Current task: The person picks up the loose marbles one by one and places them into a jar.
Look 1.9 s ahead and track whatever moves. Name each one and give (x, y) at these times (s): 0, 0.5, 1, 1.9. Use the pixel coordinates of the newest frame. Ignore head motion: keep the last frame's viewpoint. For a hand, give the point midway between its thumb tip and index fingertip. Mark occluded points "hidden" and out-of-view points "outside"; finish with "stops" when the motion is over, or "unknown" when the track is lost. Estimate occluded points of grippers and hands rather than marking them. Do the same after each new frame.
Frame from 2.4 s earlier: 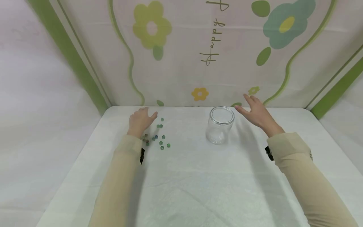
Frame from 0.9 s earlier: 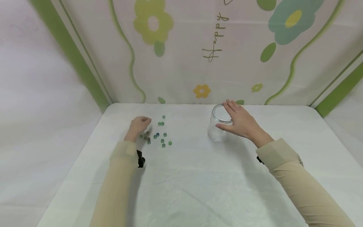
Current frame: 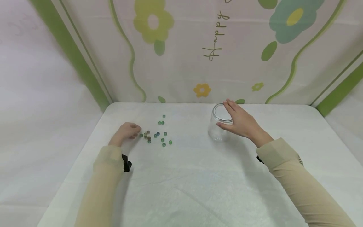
green glass marble: (141, 135) (141, 135) (142, 135) (154, 126)
left hand: (138, 129) (140, 134) (141, 136) (153, 124)

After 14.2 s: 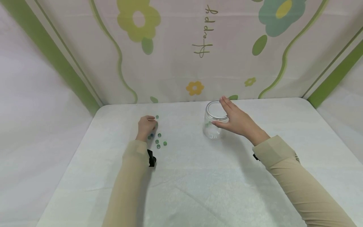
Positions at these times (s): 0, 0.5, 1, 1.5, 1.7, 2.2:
green glass marble: (156, 124) (157, 124) (157, 122) (166, 113) (172, 111) (192, 107)

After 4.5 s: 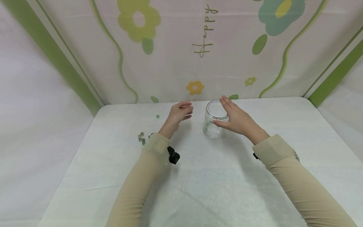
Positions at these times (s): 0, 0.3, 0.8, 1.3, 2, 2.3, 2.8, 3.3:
left hand: (192, 105) (181, 105) (161, 109) (155, 112) (154, 113) (154, 112) (157, 115) (158, 114)

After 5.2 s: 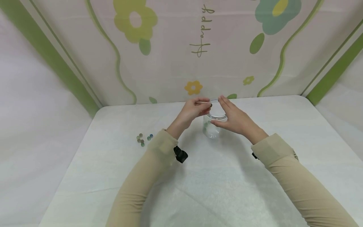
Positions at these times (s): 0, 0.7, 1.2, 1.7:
left hand: (211, 102) (199, 103) (182, 110) (163, 116)

